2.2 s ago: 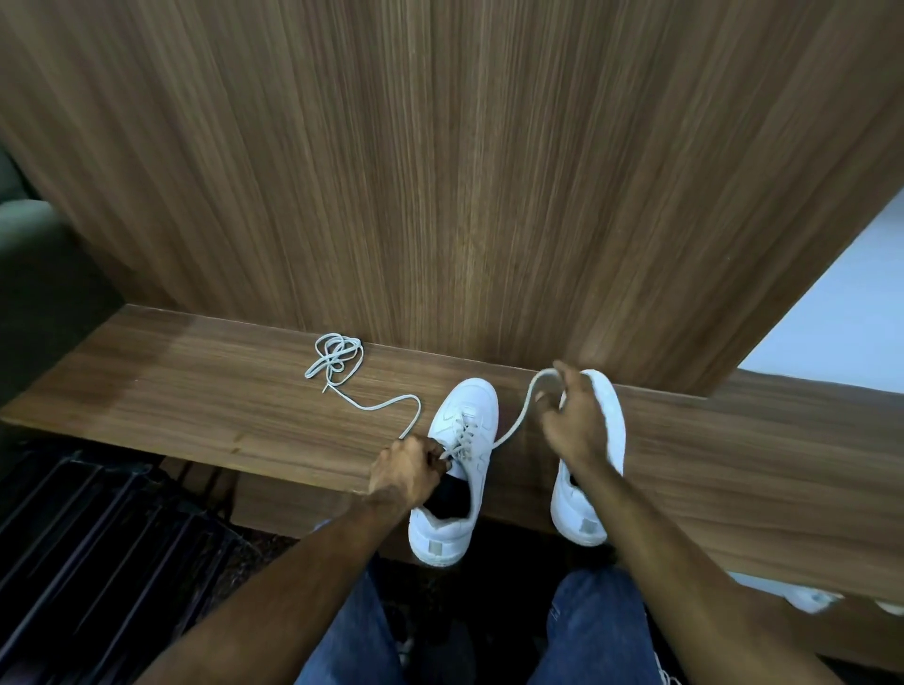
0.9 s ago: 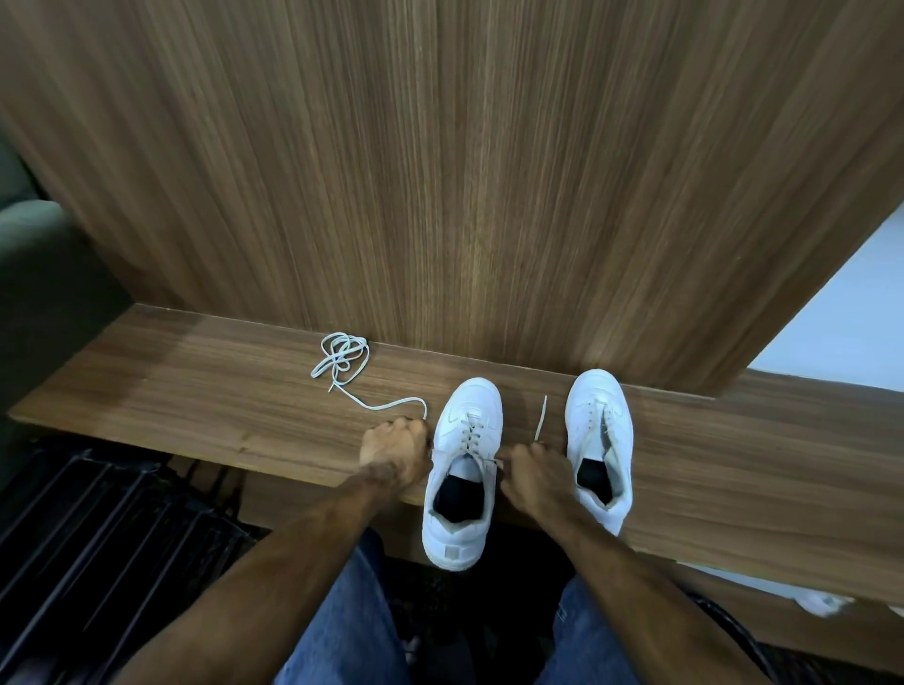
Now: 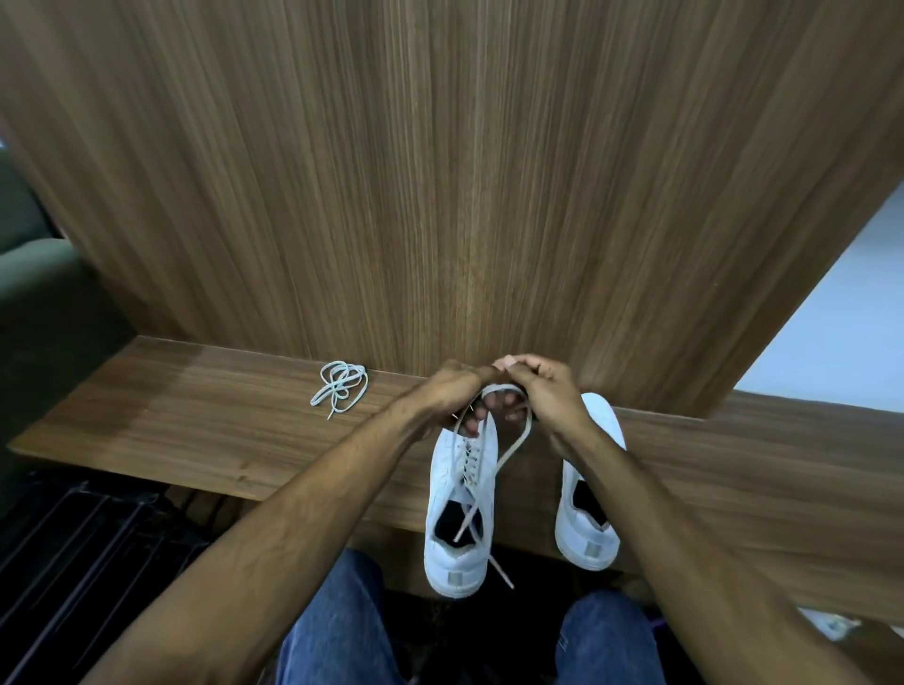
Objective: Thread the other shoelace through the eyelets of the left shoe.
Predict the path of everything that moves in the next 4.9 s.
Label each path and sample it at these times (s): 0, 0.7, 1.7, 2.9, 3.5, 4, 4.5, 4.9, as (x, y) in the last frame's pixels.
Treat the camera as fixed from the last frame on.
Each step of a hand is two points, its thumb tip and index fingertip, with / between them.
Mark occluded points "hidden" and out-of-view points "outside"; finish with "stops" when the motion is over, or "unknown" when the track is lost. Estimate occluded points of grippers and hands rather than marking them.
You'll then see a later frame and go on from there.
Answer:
white shoelace: (480, 431) (492, 416) (488, 438) (466, 466) (467, 468) (467, 468) (474, 466) (487, 451)
left hand: (508, 358)/(504, 400) (522, 322)/(511, 359) (466, 392)/(464, 395) unknown
right hand: (505, 357)/(493, 372) (515, 373)/(506, 383) (502, 399)/(501, 424) (517, 464)/(513, 447) (533, 475)/(532, 478) (509, 425)/(508, 439) (518, 427)/(519, 431) (500, 405)/(500, 412)

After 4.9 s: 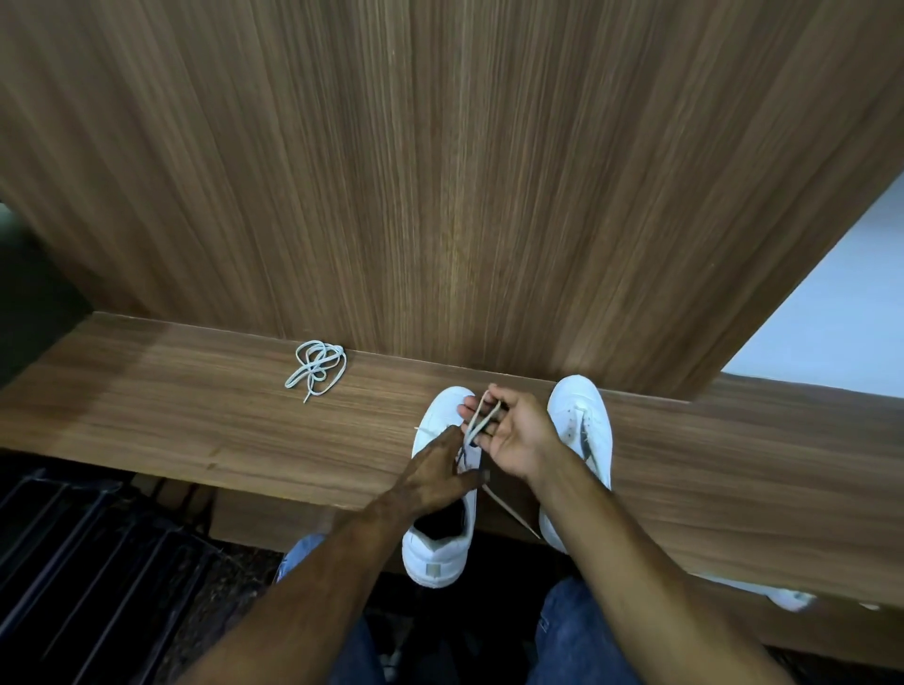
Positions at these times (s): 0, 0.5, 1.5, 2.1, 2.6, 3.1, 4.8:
white shoelace: (470, 439) (464, 424) (450, 451) (445, 456) (452, 453) (450, 453) (371, 397)
left hand: (482, 471)/(478, 443) (472, 425)/(478, 458) (451, 428)/(465, 445) (442, 472)/(438, 470) (447, 462)/(438, 461) (443, 453)/(441, 444) (434, 476)/(432, 463)
right hand: (485, 391)/(485, 400) (484, 438)/(468, 417) (447, 474)/(441, 460) (458, 465)/(450, 470) (450, 462)/(441, 455) (459, 474)/(454, 468) (443, 510)/(455, 450)

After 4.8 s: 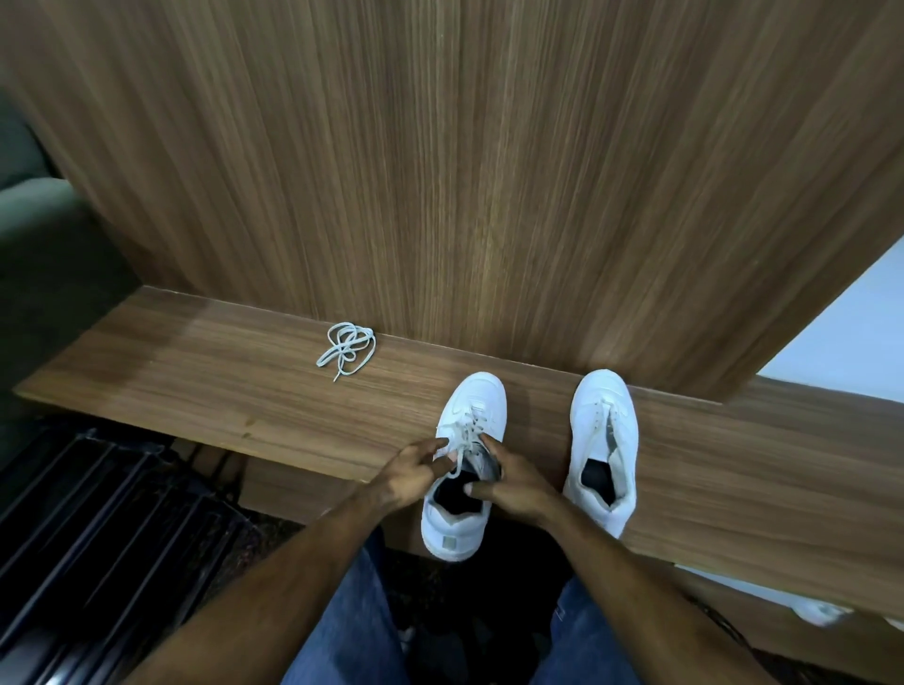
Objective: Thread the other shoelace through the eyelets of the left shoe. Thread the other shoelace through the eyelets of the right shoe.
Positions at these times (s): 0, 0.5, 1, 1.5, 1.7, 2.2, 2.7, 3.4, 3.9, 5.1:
white sneaker (left foot): (463, 466) (402, 402) (390, 391) (403, 395) stops
white sneaker (right foot): (603, 452) (603, 452) (603, 452) (603, 452) (603, 452) (567, 460) (523, 457) stops
white shoelace: (347, 346) (347, 346) (356, 343) (354, 339) (418, 332) (507, 397) (561, 373) (583, 415) (587, 422) (603, 459)
right hand: (465, 492)/(479, 436) (413, 420)/(419, 382) (400, 424)/(410, 387) (420, 410)/(436, 382) (525, 409)/(531, 392) (535, 459)/(578, 425) (568, 383)/(567, 363) (569, 383)/(562, 387) (578, 371)/(572, 380) (546, 411)/(542, 421)

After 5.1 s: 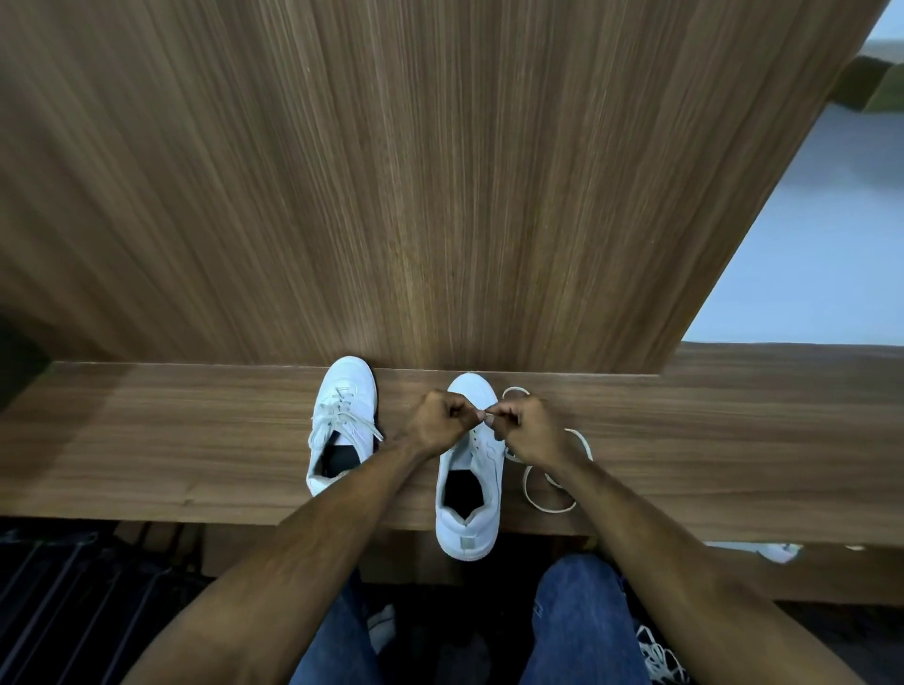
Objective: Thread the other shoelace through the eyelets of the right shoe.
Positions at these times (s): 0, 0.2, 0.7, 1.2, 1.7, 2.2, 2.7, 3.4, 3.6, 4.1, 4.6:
white sneaker (right foot): (470, 466) (469, 466) (462, 499) stops
white shoelace: (544, 455) (548, 442) (544, 442) (544, 437) (544, 434) (545, 435) (543, 435) stops
left hand: (479, 418)/(474, 424) (464, 449)/(467, 427) (451, 470)/(458, 453) (464, 459)/(467, 449) (457, 451)/(465, 447) (456, 441)/(458, 441) (440, 428)/(438, 432) (436, 448)/(435, 456) (435, 452)/(432, 459) (431, 442)/(437, 446) (381, 399)/(395, 392)
right hand: (487, 418)/(485, 428) (484, 451)/(480, 462) (485, 467)/(481, 480) (488, 444)/(479, 450) (483, 440)/(472, 444) (481, 439)/(469, 441) (458, 437)/(451, 439) (455, 441)/(456, 442) (454, 441)/(455, 442) (455, 437)/(449, 442) (445, 461)/(460, 439)

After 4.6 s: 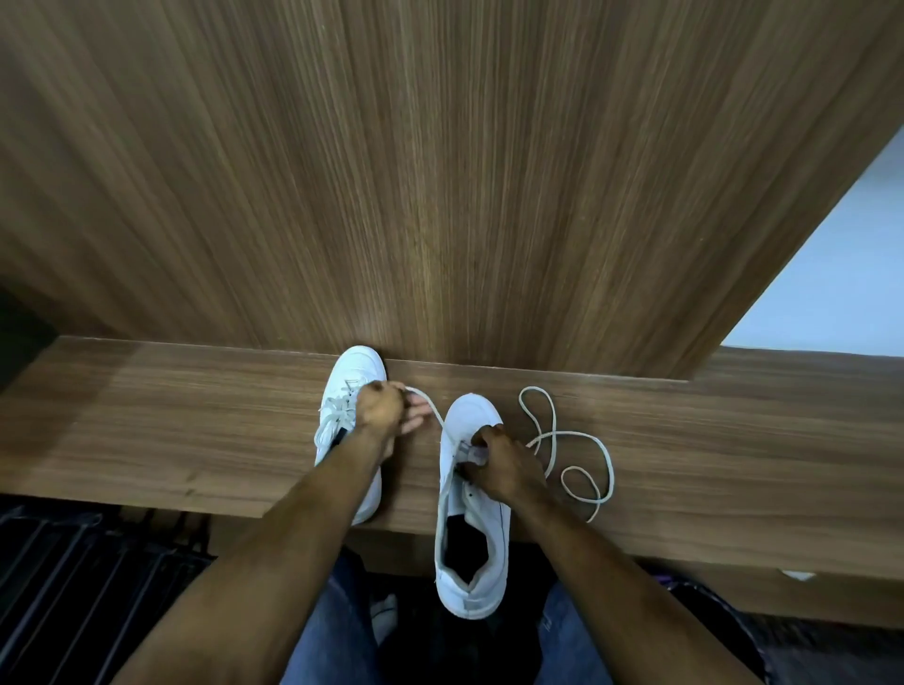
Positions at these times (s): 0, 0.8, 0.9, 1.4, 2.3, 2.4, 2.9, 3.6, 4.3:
white shoelace: (557, 446) (553, 454) (555, 456) (440, 384) (451, 418) (447, 419) (452, 434) (452, 441) (477, 339)
left hand: (392, 396)/(407, 390) (445, 448)/(437, 433) (445, 442)/(438, 437) (389, 287)/(396, 281) (429, 373)/(440, 385) (426, 379)/(434, 390) (417, 364)/(423, 374) (423, 363)/(426, 374) (460, 198)/(478, 200)
right hand: (457, 465)/(474, 442) (460, 477)/(473, 441) (460, 479)/(474, 442) (458, 483)/(471, 447) (467, 476)/(472, 443) (476, 469)/(473, 440) (511, 484)/(505, 473) (507, 432)/(505, 438) (511, 216)/(499, 204)

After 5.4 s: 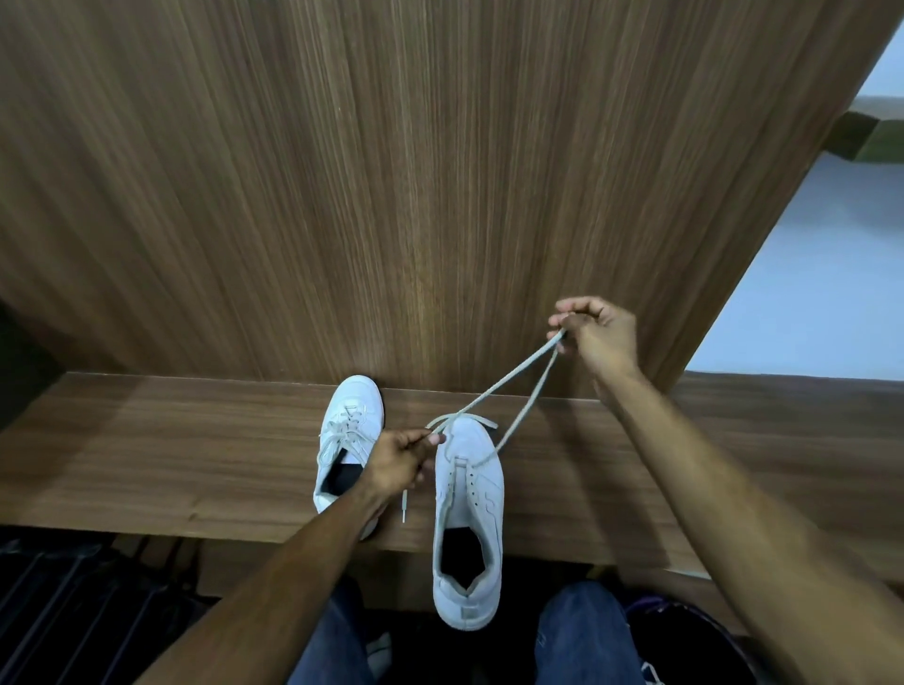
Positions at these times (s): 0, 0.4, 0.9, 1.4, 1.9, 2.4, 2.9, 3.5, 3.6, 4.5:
white shoelace: (501, 395) (471, 448) (471, 449) (465, 451) (459, 454) (451, 448) (439, 454) (428, 430) (425, 430) (424, 445)
left hand: (436, 437)/(445, 441) (468, 464)/(457, 488) (468, 465)/(465, 473) (439, 485)/(451, 489) (437, 473)/(443, 483) (403, 426)/(418, 424) (413, 452)/(418, 453) (373, 342)/(375, 338) (357, 323)/(357, 316) (416, 438)/(410, 442)
right hand: (564, 322)/(558, 308) (473, 481)/(462, 468) (470, 476)/(457, 474) (472, 468)/(465, 474) (459, 469)/(453, 477) (463, 488)/(472, 465) (456, 487)/(477, 486) (456, 491)/(473, 482) (457, 491)/(473, 481) (451, 494)/(477, 499)

